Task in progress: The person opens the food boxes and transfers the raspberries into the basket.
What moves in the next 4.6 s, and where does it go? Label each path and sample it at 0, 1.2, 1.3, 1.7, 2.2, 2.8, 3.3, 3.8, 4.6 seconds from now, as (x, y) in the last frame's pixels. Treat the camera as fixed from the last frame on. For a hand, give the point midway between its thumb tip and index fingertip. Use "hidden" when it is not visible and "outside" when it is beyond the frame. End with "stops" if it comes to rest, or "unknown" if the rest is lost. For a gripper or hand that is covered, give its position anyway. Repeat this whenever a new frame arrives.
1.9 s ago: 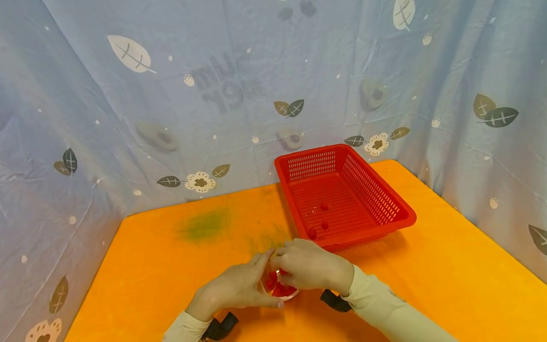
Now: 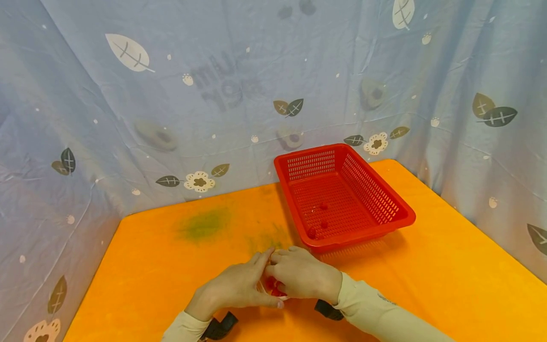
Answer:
red raspberry: hidden hidden hidden (272, 281) (275, 271) (276, 258) (275, 254) (275, 246) (279, 232)
right hand: (276, 288) (278, 294) (277, 294) (275, 284) (277, 278) (277, 265) (272, 262) (274, 254) (275, 240)

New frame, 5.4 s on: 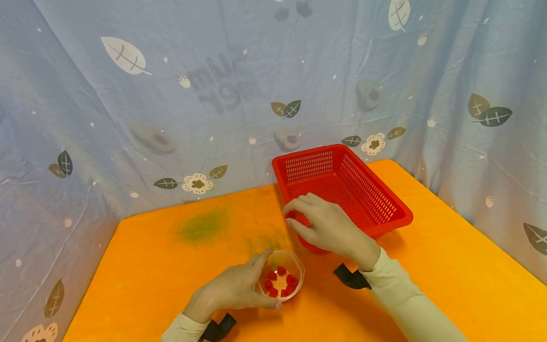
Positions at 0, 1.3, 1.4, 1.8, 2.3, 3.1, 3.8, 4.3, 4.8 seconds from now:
red raspberry: (291, 216) (337, 186) hidden hidden hidden hidden hidden hidden hidden
right hand: (288, 222) (338, 189) (339, 188) (338, 184) (308, 211) (269, 288) (277, 297) stops

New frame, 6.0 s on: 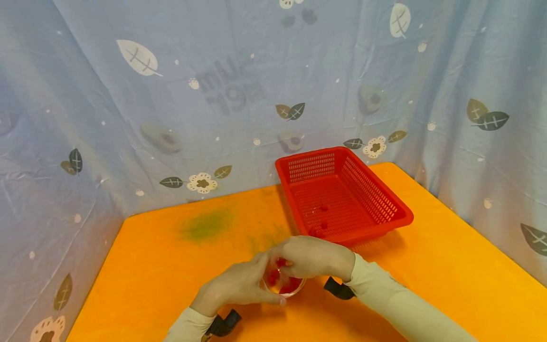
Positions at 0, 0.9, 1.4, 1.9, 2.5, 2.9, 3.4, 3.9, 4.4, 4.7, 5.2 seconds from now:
red raspberry: (281, 262) (300, 216) (313, 201) (329, 191) (341, 187) hidden hidden hidden hidden hidden hidden
right hand: (278, 276) (298, 225) (311, 209) (328, 197) (340, 191) (344, 190) (334, 198) (303, 233) (285, 258) (283, 266) (284, 276)

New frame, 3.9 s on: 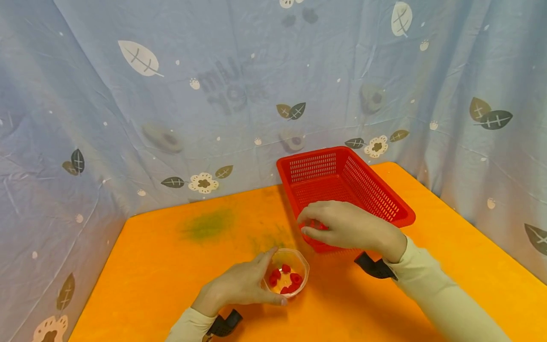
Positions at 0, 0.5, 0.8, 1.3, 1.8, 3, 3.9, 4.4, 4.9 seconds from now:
red raspberry: hidden hidden hidden hidden hidden hidden hidden (279, 269) (291, 244)
right hand: (304, 233) (285, 258) (284, 267) (284, 276) (285, 289) (286, 297) (289, 290) (278, 274) (290, 247)

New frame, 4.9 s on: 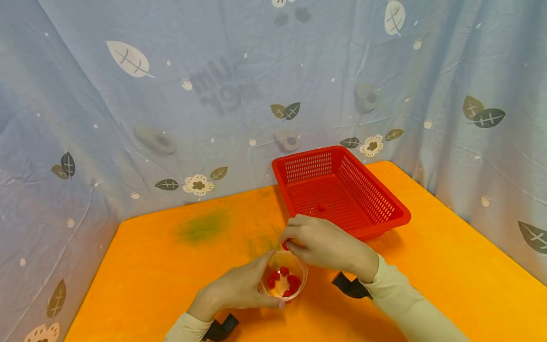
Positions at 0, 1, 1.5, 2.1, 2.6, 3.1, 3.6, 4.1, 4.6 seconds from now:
red raspberry: (286, 246) (326, 200) (337, 195) (340, 198) hidden hidden hidden hidden hidden
right hand: (286, 249) (328, 204) (339, 198) (341, 201) (341, 204) (340, 203) (325, 210) (304, 230) (292, 247)

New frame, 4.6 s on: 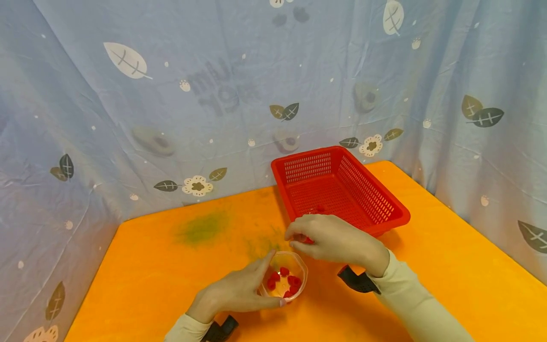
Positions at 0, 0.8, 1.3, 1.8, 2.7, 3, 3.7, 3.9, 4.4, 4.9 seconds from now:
red raspberry: hidden hidden hidden hidden hidden (275, 287) (277, 282) (279, 280) (279, 272) (276, 260)
left hand: (282, 273) (285, 274) (282, 271) (283, 271) (283, 273) (283, 273) (283, 272) (283, 271) (286, 279) (284, 285)
right hand: (291, 248) (278, 282) (281, 288) (283, 293) (276, 295) (279, 296) (280, 290) (281, 289) (281, 284) (276, 267)

